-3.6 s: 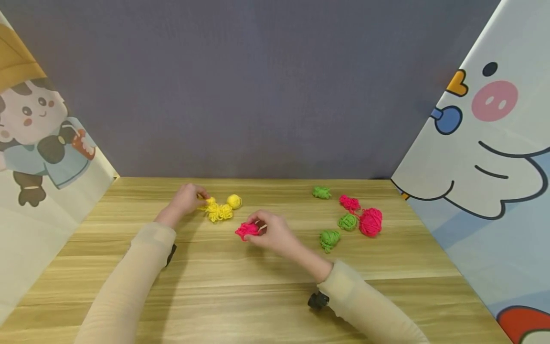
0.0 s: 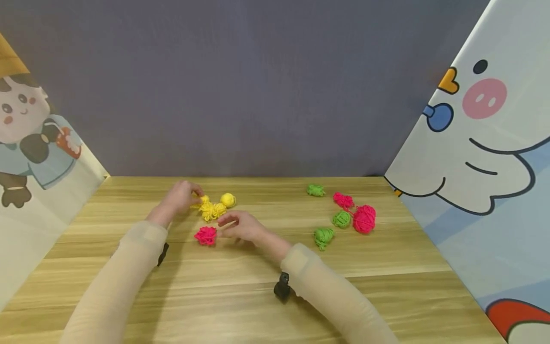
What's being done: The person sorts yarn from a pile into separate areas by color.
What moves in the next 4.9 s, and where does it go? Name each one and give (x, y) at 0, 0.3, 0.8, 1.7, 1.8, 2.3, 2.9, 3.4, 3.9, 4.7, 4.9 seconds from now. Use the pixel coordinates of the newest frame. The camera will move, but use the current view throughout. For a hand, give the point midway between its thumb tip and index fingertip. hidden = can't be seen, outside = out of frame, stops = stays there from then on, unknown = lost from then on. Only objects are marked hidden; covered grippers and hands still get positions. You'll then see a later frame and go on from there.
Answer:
left hand: (202, 199) (204, 195) (205, 191) (203, 206) (203, 208) (201, 221) (205, 230) (209, 236) stops
right hand: (218, 230) (230, 225) (249, 216) (297, 205) (303, 206) (335, 208) (361, 211) (373, 215) (377, 215) (372, 212) (371, 212)

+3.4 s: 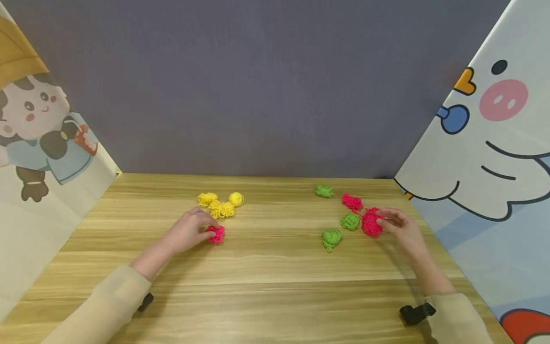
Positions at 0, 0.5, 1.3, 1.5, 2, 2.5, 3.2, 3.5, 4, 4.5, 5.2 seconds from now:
large pink yarn ball: (372, 223) (372, 223) (373, 222) (372, 222) (372, 222) (373, 222) (374, 221) (375, 219) (376, 212) (368, 206) (353, 203)
right hand: (383, 217) (387, 217) (382, 214) (381, 214) (379, 215) (381, 216) (384, 214) (384, 211) (385, 205) (377, 198) (361, 195)

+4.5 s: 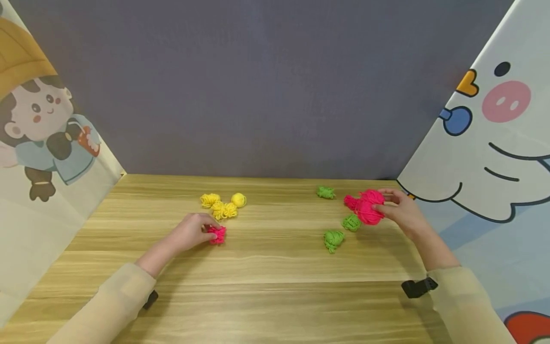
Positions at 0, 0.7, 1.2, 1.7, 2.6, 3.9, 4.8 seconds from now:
large pink yarn ball: (370, 207) (356, 205) (343, 204) (323, 209) (284, 219) (246, 244) (235, 252)
right hand: (379, 199) (363, 196) (350, 196) (330, 201) (290, 211) (248, 236) (236, 244)

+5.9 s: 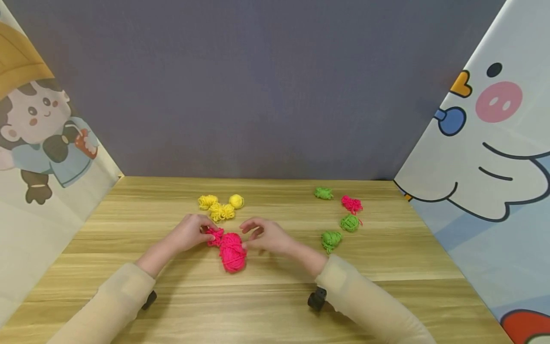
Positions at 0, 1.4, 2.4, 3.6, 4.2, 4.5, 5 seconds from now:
right hand: (243, 239) (294, 221) (336, 207) (361, 201) stops

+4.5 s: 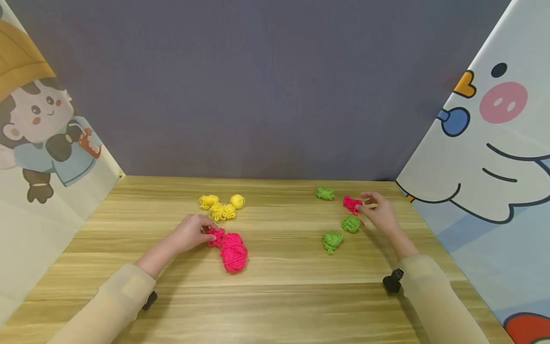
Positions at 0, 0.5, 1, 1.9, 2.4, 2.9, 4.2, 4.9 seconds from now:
small pink yarn bundle with loose strand: (352, 204) (351, 204) (351, 203) (352, 203) (351, 203) (350, 201) (347, 189) (343, 187)
right hand: (364, 200) (362, 200) (360, 202) (356, 205) (356, 204) (354, 203) (351, 190) (347, 188)

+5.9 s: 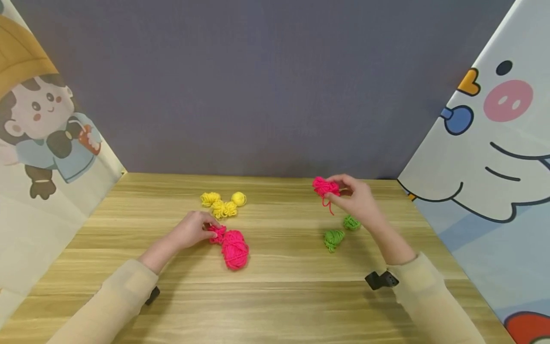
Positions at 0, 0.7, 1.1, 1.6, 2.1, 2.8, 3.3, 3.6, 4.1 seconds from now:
small pink yarn bundle with loose strand: (326, 187) (300, 197) (279, 204) (261, 212) (251, 218) (243, 226) stops
right hand: (329, 189) (302, 198) (281, 207) (264, 214) (253, 220) (245, 227) (245, 230) (245, 230) (258, 223)

